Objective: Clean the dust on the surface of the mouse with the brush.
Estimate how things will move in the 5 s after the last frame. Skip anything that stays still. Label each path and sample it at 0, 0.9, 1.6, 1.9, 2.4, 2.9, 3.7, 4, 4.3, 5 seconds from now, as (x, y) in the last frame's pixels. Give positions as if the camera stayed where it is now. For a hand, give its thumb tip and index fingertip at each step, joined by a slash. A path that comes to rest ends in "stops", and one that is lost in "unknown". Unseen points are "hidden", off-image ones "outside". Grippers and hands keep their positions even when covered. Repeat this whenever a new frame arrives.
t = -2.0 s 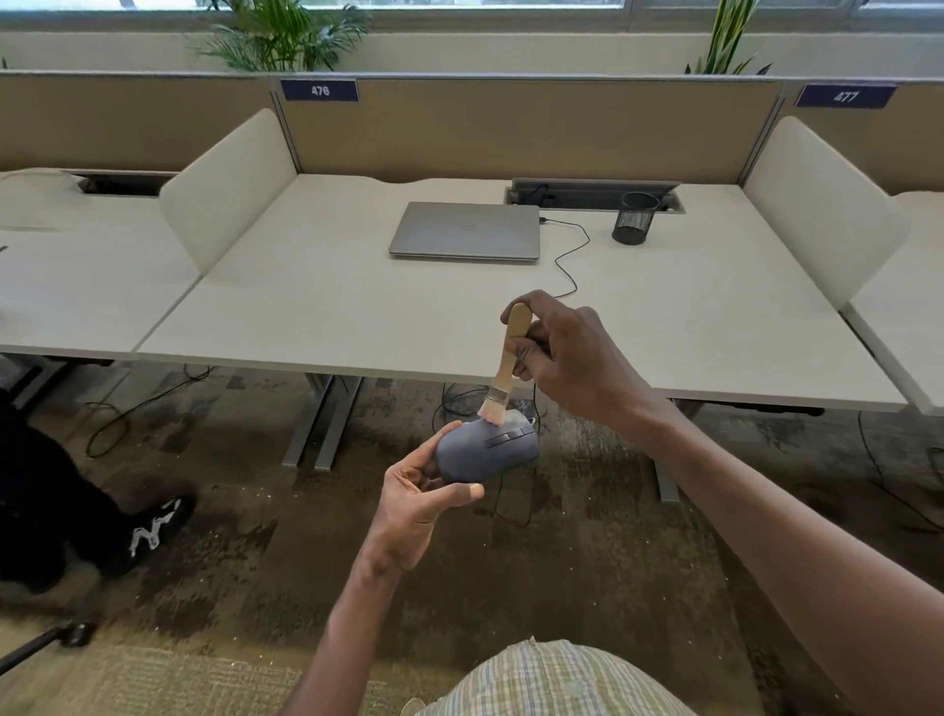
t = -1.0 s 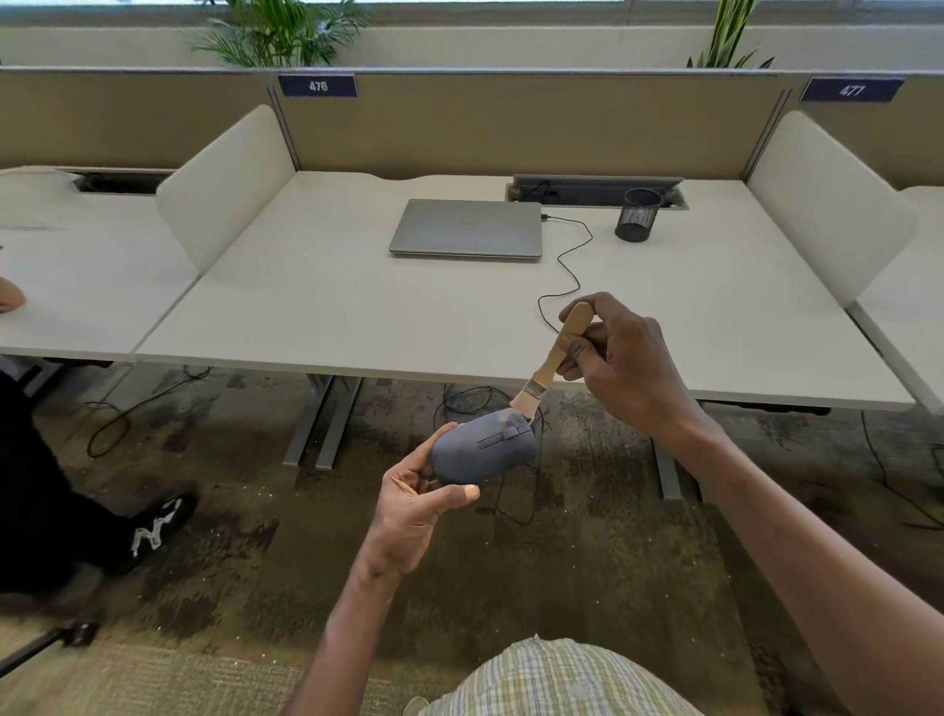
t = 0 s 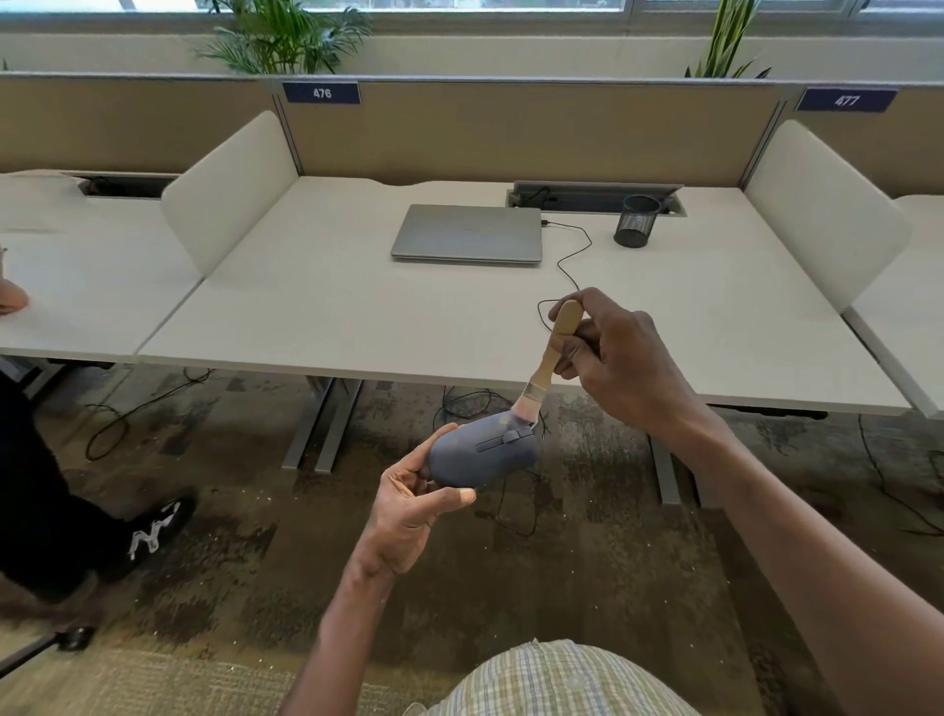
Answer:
small wooden-handled brush: (549, 362) (566, 379) (537, 373) (535, 379) (543, 368) (523, 362) (469, 355) (496, 362) (481, 367) (528, 341)
right hand: (564, 339)/(554, 321) (582, 355)/(580, 337) (563, 357)/(547, 333) (557, 363)/(539, 339) (574, 349)/(549, 326) (550, 342)/(521, 320) (503, 326)/(467, 320) (518, 329)/(491, 326) (514, 341)/(491, 335) (554, 312)/(534, 307)

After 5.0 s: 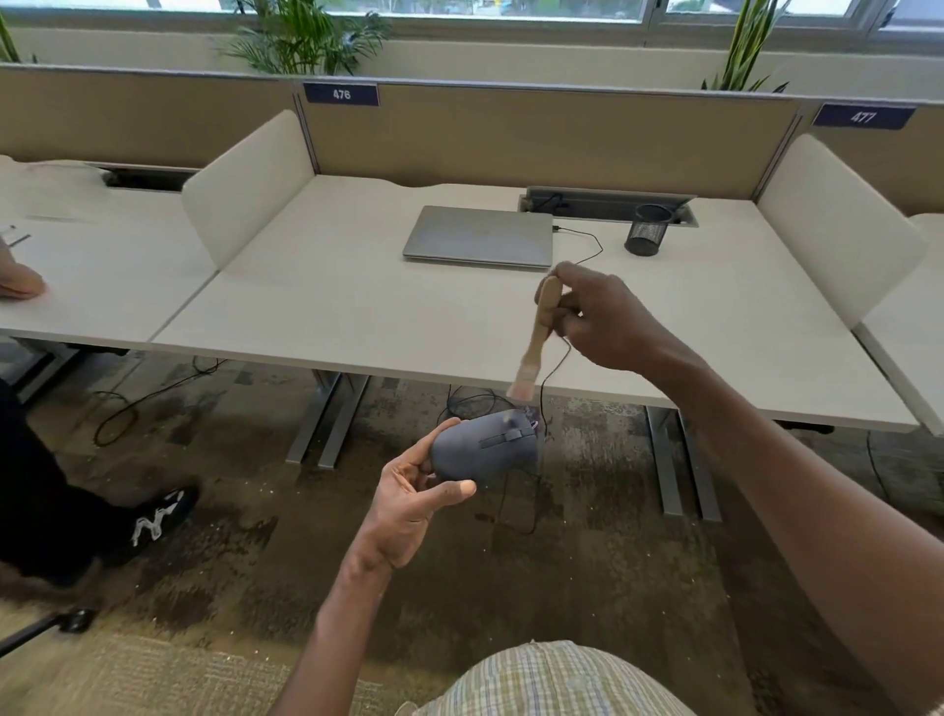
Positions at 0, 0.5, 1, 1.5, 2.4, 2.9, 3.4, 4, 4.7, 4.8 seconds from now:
dark gray computer mouse: (484, 446) (484, 429) (479, 428) (475, 426) (478, 430) (484, 429) (488, 425) (492, 420) (502, 423) (499, 427)
small wooden-handled brush: (537, 341) (458, 377) (438, 371) (430, 370) (432, 371) (464, 368) (481, 363) (495, 359) (473, 356) (474, 359)
left hand: (472, 485)/(460, 420) (475, 463)/(463, 409) (474, 461)/(466, 414) (473, 461)/(467, 419) (476, 463)/(467, 412) (477, 464)/(465, 407) (483, 458)/(469, 401) (486, 457)/(473, 402) (495, 459)/(484, 406) (494, 461)/(481, 404)
right hand: (564, 313)/(545, 308) (455, 355)/(450, 335) (433, 346)/(427, 327) (428, 348)/(420, 326) (430, 344)/(421, 322) (466, 340)/(453, 318) (480, 340)/(470, 310) (493, 342)/(487, 313) (477, 329)/(474, 305) (480, 332)/(473, 314)

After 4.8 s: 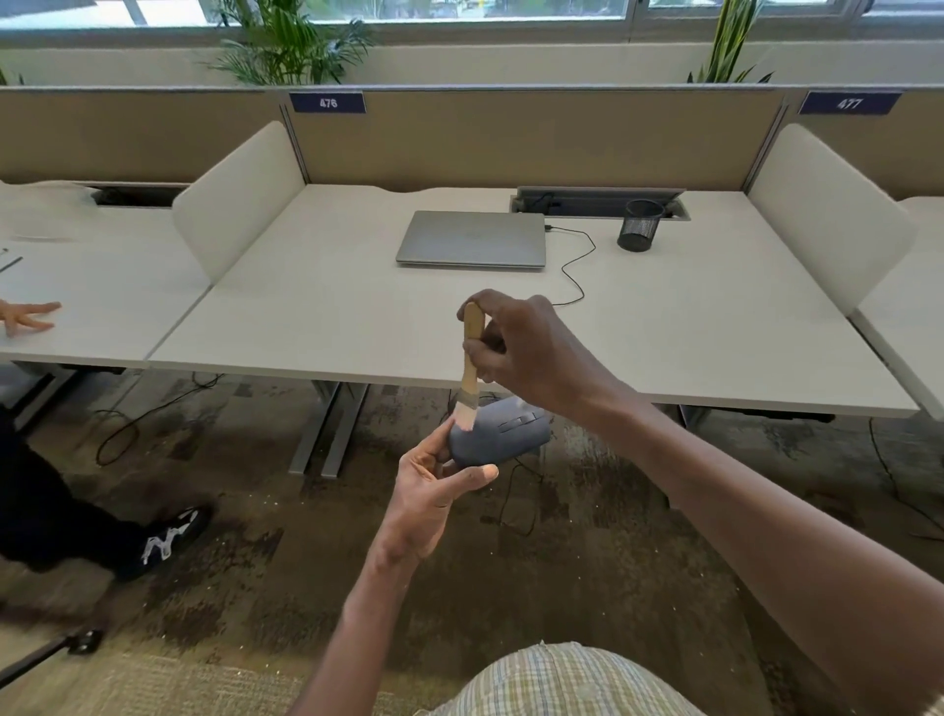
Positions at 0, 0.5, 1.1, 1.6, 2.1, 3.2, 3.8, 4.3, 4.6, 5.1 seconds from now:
dark gray computer mouse: (499, 433) (494, 436) (496, 431) (492, 431) (489, 431) (493, 427) (495, 417) (496, 409) stops
small wooden-handled brush: (470, 366) (490, 358) (482, 363) (497, 365) (517, 382) (525, 387) (528, 375) (554, 359) (566, 350) (564, 361)
left hand: (495, 467)/(479, 410) (491, 473)/(473, 414) (491, 471)/(474, 410) (488, 468)/(470, 412) (482, 470)/(464, 414) (490, 463)/(472, 409) (491, 452)/(473, 400) (499, 443)/(479, 396) stops
right hand: (475, 338)/(467, 321) (493, 328)/(486, 313) (480, 336)/(466, 298) (502, 346)/(490, 309) (520, 364)/(507, 336) (544, 378)/(529, 356) (554, 369)/(538, 339) (576, 354)/(567, 322) (586, 346)/(582, 317) (585, 352)/(571, 327)

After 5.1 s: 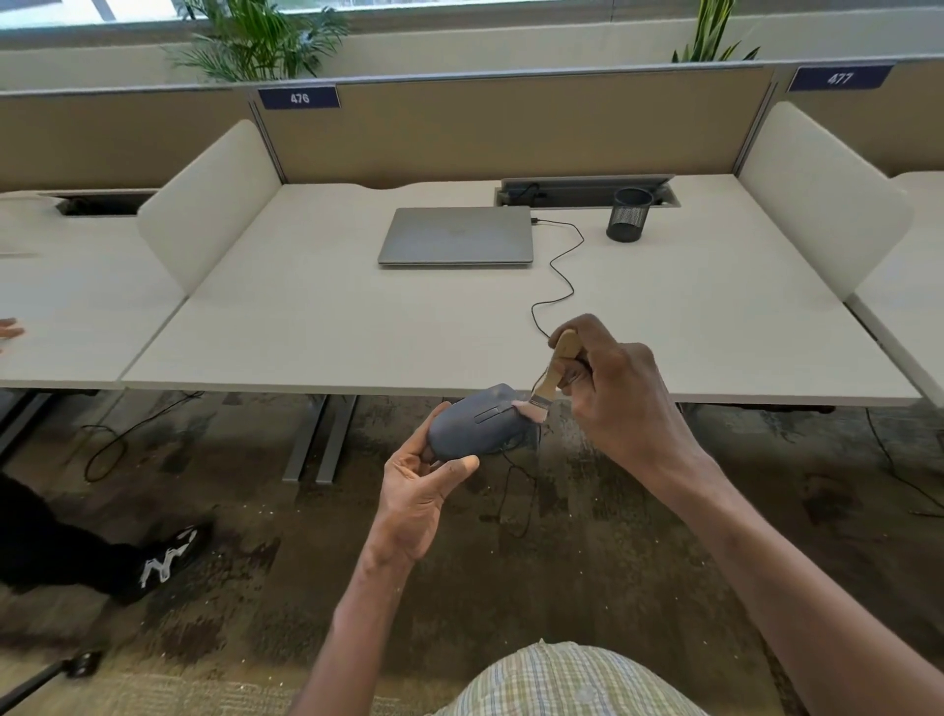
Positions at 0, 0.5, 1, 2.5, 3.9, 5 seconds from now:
dark gray computer mouse: (482, 424) (479, 423) (479, 427) (475, 431) (466, 430) (475, 442)
small wooden-handled brush: (552, 376) (554, 368) (499, 395) (479, 348) (508, 338) (506, 349)
left hand: (482, 466)/(460, 412) (480, 466)/(454, 412) (477, 466)/(459, 413) (473, 468)/(453, 413) (459, 470)/(440, 412) (466, 483)/(448, 420)
right hand: (573, 365)/(557, 340) (588, 358)/(569, 335) (521, 381)/(496, 356) (485, 316)/(485, 310) (539, 311)/(510, 303) (545, 325)/(510, 316)

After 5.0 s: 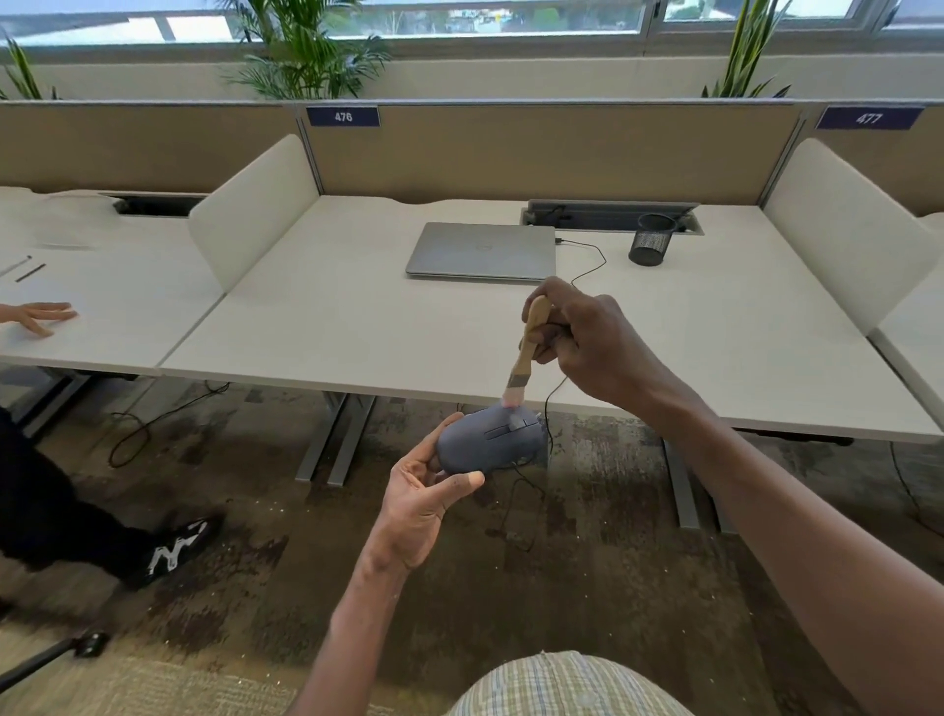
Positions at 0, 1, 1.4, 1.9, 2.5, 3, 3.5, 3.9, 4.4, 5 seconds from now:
dark gray computer mouse: (491, 440) (496, 449) (488, 447) (497, 447) (506, 455) (499, 449) (486, 437) (462, 416) (465, 408) (469, 398)
small wooden-handled brush: (527, 353) (557, 356) (495, 370) (511, 350) (518, 369) (544, 366) (541, 343) (567, 359) (563, 351) (573, 359)
left hand: (480, 478)/(467, 418) (488, 493)/(471, 428) (483, 490)/(468, 427) (493, 489)/(479, 423) (501, 495)/(486, 426) (492, 493)/(479, 425) (470, 475)/(457, 417) (448, 455)/(438, 410) (447, 447)/(440, 405) (452, 432)/(444, 397)
right hand: (565, 332)/(532, 322) (564, 324)/(566, 305) (495, 339)/(499, 330) (516, 319)/(522, 316) (517, 329)/(512, 336) (541, 327)/(537, 332) (567, 323)/(559, 313) (588, 341)/(589, 335) (588, 344)/(592, 334) (593, 353)/(600, 346)

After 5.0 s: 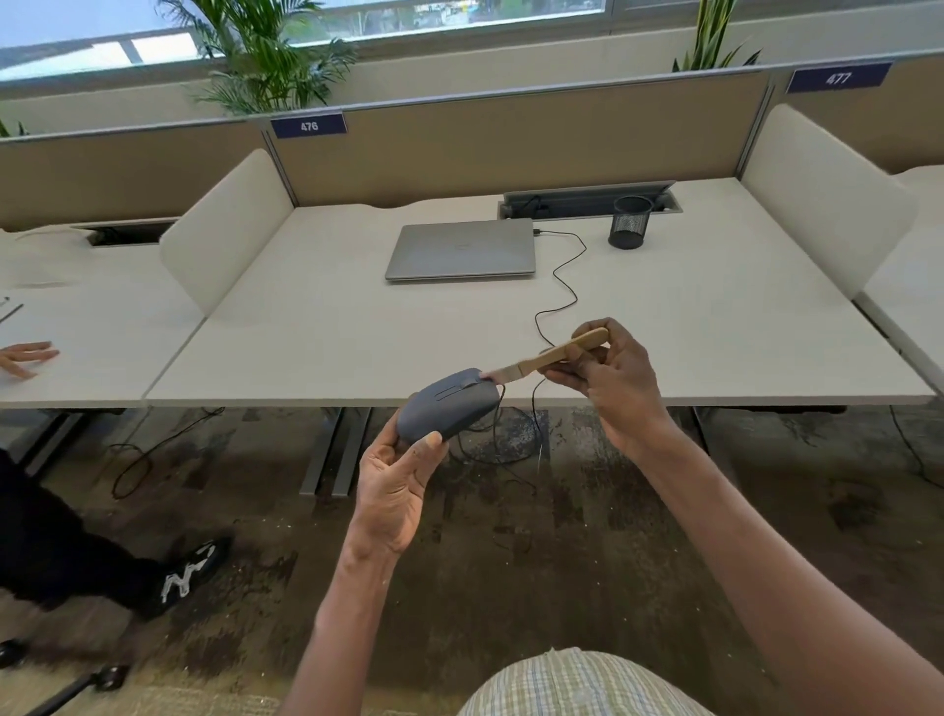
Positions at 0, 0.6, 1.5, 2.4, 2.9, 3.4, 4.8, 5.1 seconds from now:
dark gray computer mouse: (448, 406) (439, 391) (471, 401) (478, 407) (477, 404) (477, 406) (468, 421) (468, 408)
small wooden-handled brush: (549, 357) (513, 401) (540, 333) (508, 353) (494, 366) (523, 344) (433, 394) (507, 383)
left hand: (433, 443)/(423, 407) (445, 409)/(421, 393) (479, 441)/(443, 400) (486, 443)/(448, 404) (485, 439)/(448, 401) (484, 443)/(446, 401) (495, 452)/(471, 418) (486, 440)/(450, 399)
right hand: (569, 349)/(574, 342) (534, 409)/(527, 392) (560, 321)/(556, 314) (542, 340)/(520, 337) (511, 345)/(506, 343) (561, 323)/(535, 322) (458, 380)/(439, 378) (531, 368)/(510, 368)

